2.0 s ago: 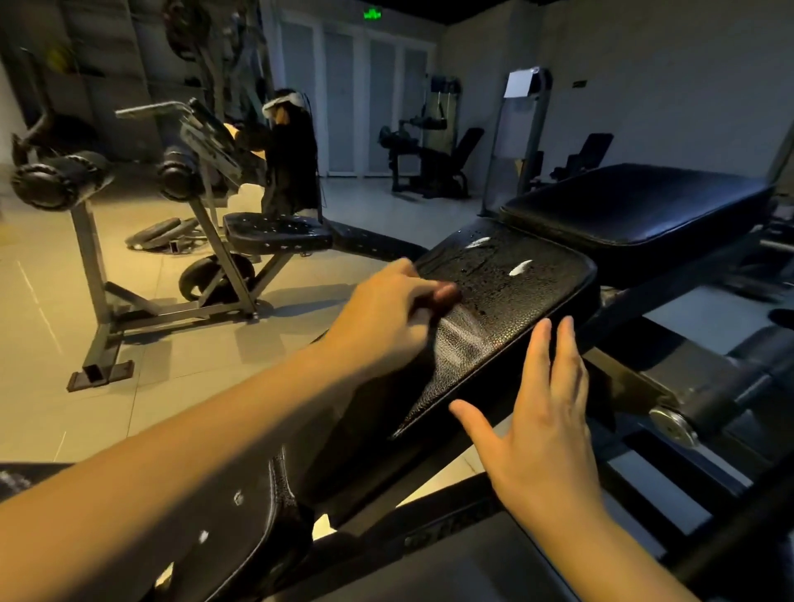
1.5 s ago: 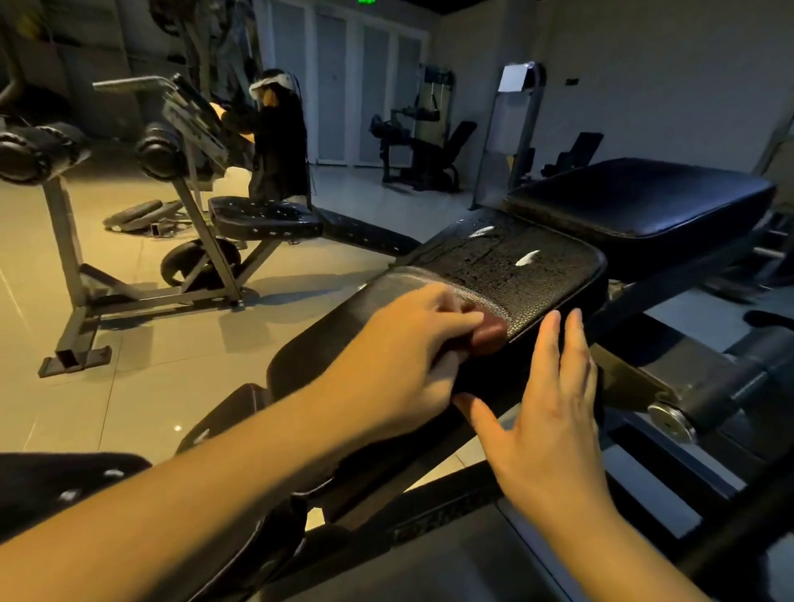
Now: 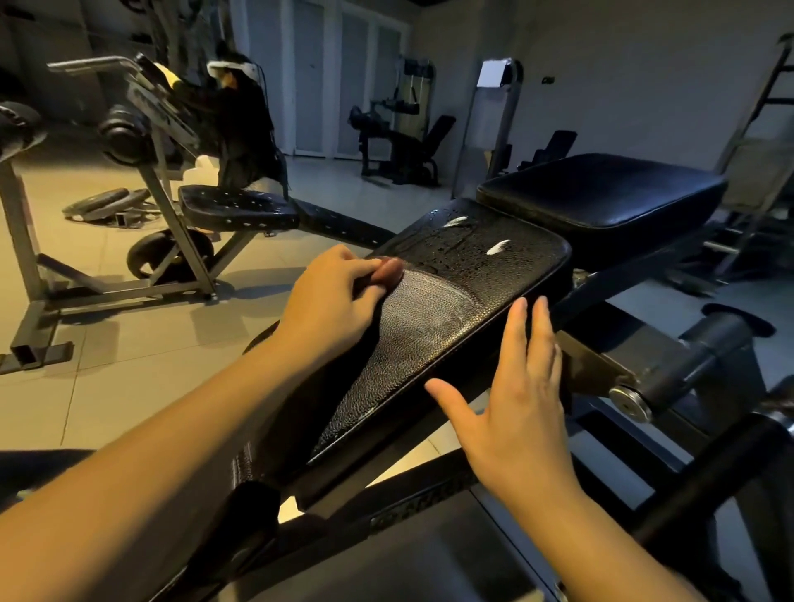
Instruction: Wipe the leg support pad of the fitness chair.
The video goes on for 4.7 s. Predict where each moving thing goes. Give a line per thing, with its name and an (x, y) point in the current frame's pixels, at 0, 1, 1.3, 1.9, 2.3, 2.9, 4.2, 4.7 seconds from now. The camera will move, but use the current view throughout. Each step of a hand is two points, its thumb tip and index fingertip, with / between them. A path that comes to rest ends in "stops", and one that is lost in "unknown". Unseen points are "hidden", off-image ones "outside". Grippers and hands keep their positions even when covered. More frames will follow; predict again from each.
reddish-brown cleaning cloth: (387, 272) (384, 271) (391, 284) (403, 275) (388, 262) (449, 302) (434, 279) (462, 302)
left hand: (385, 279)/(389, 254) (380, 272)/(383, 259) (380, 288)/(399, 273) (397, 282)/(400, 256) (386, 266)/(388, 243) (431, 313)/(449, 278) (425, 289)/(433, 256) (448, 311)/(466, 274)
right hand: (426, 378)/(522, 291) (429, 375)/(522, 292) (431, 370)/(529, 293) (428, 370)/(528, 290) (426, 371)/(548, 280) (424, 375)/(540, 288) (435, 362)/(549, 282) (435, 363)/(552, 281)

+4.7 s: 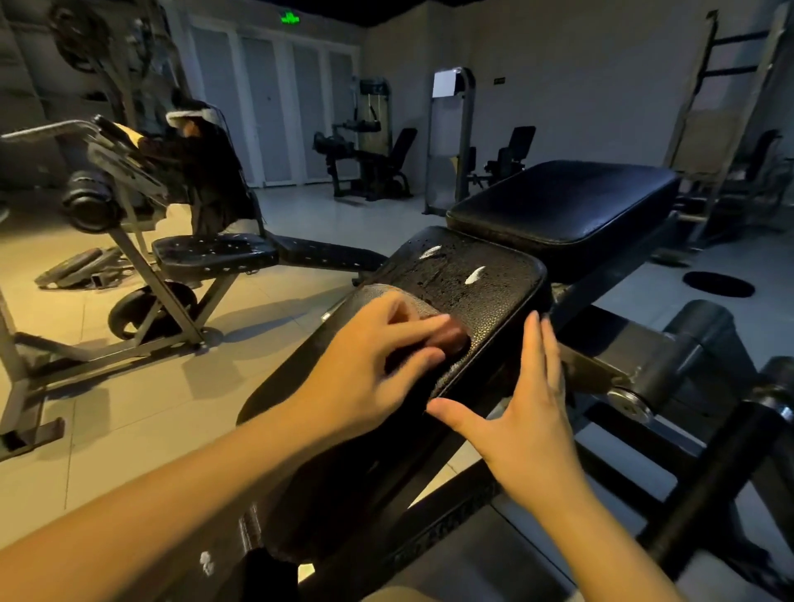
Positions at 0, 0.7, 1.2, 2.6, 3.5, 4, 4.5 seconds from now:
reddish-brown cleaning cloth: (449, 339) (424, 308) (454, 341) (369, 291) (371, 285) (411, 299) (457, 332)
left hand: (436, 350)/(448, 310) (421, 315)/(423, 281) (438, 355)/(447, 311) (368, 289)/(370, 269) (367, 287)/(368, 268) (413, 303)/(416, 281) (441, 343)/(451, 308)

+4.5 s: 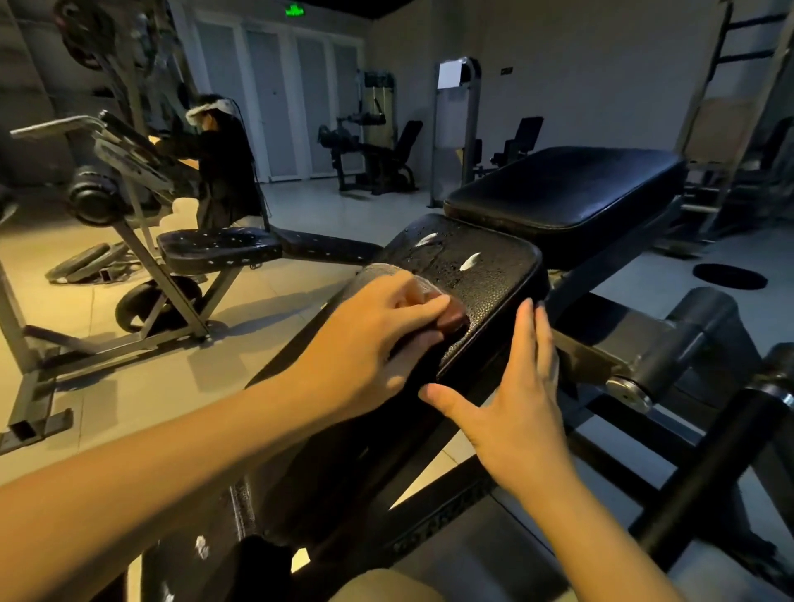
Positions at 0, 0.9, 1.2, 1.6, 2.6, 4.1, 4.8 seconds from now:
reddish-brown cleaning cloth: (450, 318) (419, 291) (478, 320) (433, 292) (387, 312) (323, 241) (372, 304)
left hand: (434, 329)/(444, 295) (413, 299)/(423, 273) (459, 331)/(470, 297) (430, 303)/(435, 275) (365, 279)/(372, 280) (312, 236)/(319, 234) (383, 321)/(388, 299)

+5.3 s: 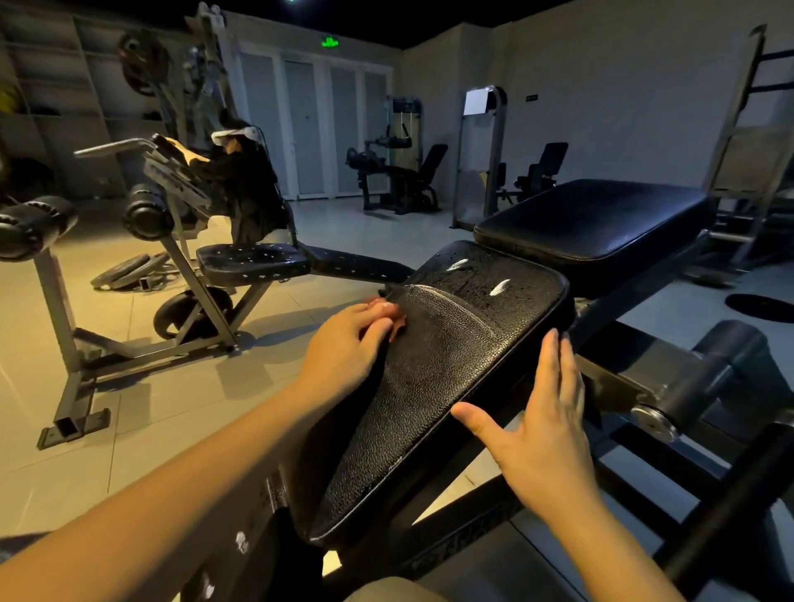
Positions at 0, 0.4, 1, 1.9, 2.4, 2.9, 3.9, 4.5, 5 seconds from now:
reddish-brown cleaning cloth: (392, 319) (393, 328) (452, 332) (499, 332) (481, 286) (456, 256) (519, 273) (468, 249) (467, 241)
left hand: (390, 316)/(401, 302) (394, 328)/(400, 312) (453, 335)/(461, 311) (493, 340)/(503, 310) (478, 281)/(488, 260) (452, 243)/(449, 237) (518, 270)/(522, 253) (467, 241)/(464, 237) (468, 237)/(461, 238)
right hand: (455, 406)/(553, 323) (455, 407)/(553, 324) (456, 404)/(555, 321) (491, 388)/(571, 309) (500, 373)/(583, 287) (495, 387)/(571, 293) (507, 364)/(575, 275) stops

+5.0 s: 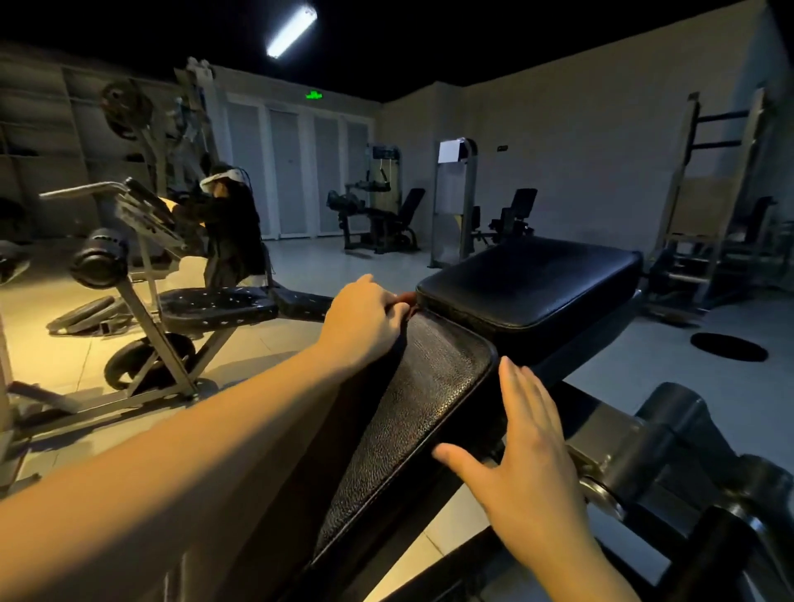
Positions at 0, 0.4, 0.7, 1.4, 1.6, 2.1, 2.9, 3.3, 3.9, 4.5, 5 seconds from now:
reddish-brown cleaning cloth: (407, 302) (404, 302) (432, 324) (468, 348) (409, 300) (422, 313) (398, 313) (382, 317) (461, 368) (407, 318) (389, 311)
left hand: (407, 298)/(403, 297) (404, 298)/(396, 300) (427, 323)/(434, 307) (460, 346)/(475, 323) (407, 296)/(400, 303) (422, 309)/(420, 303) (399, 311)/(397, 305) (384, 313)/(382, 308) (456, 377)/(468, 349) (404, 315)/(407, 304) (388, 307)/(385, 301)

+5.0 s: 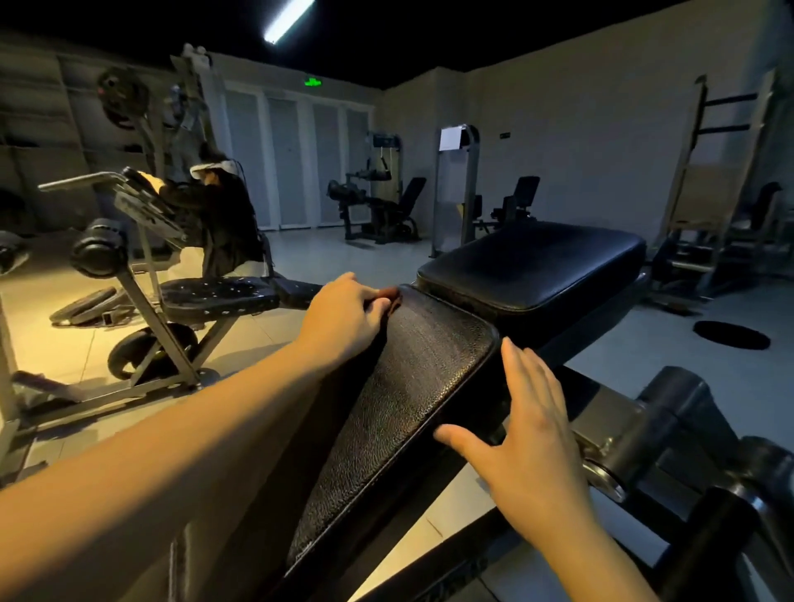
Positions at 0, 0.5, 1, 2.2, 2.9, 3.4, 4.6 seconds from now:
reddish-brown cleaning cloth: (390, 297) (414, 307) (476, 326) (408, 301) (403, 302) (430, 298) (450, 433)
left hand: (388, 292)/(386, 286) (412, 303)/(417, 291) (469, 323)/(480, 298) (410, 298)/(413, 286) (398, 301)/(402, 288) (421, 288)/(425, 281) (431, 406)/(425, 342)
right hand: (432, 427)/(505, 326) (434, 424)/(505, 323) (436, 424)/(501, 325) (434, 424)/(505, 323) (433, 427)/(504, 325) (435, 424)/(506, 323) (462, 384)/(463, 394)

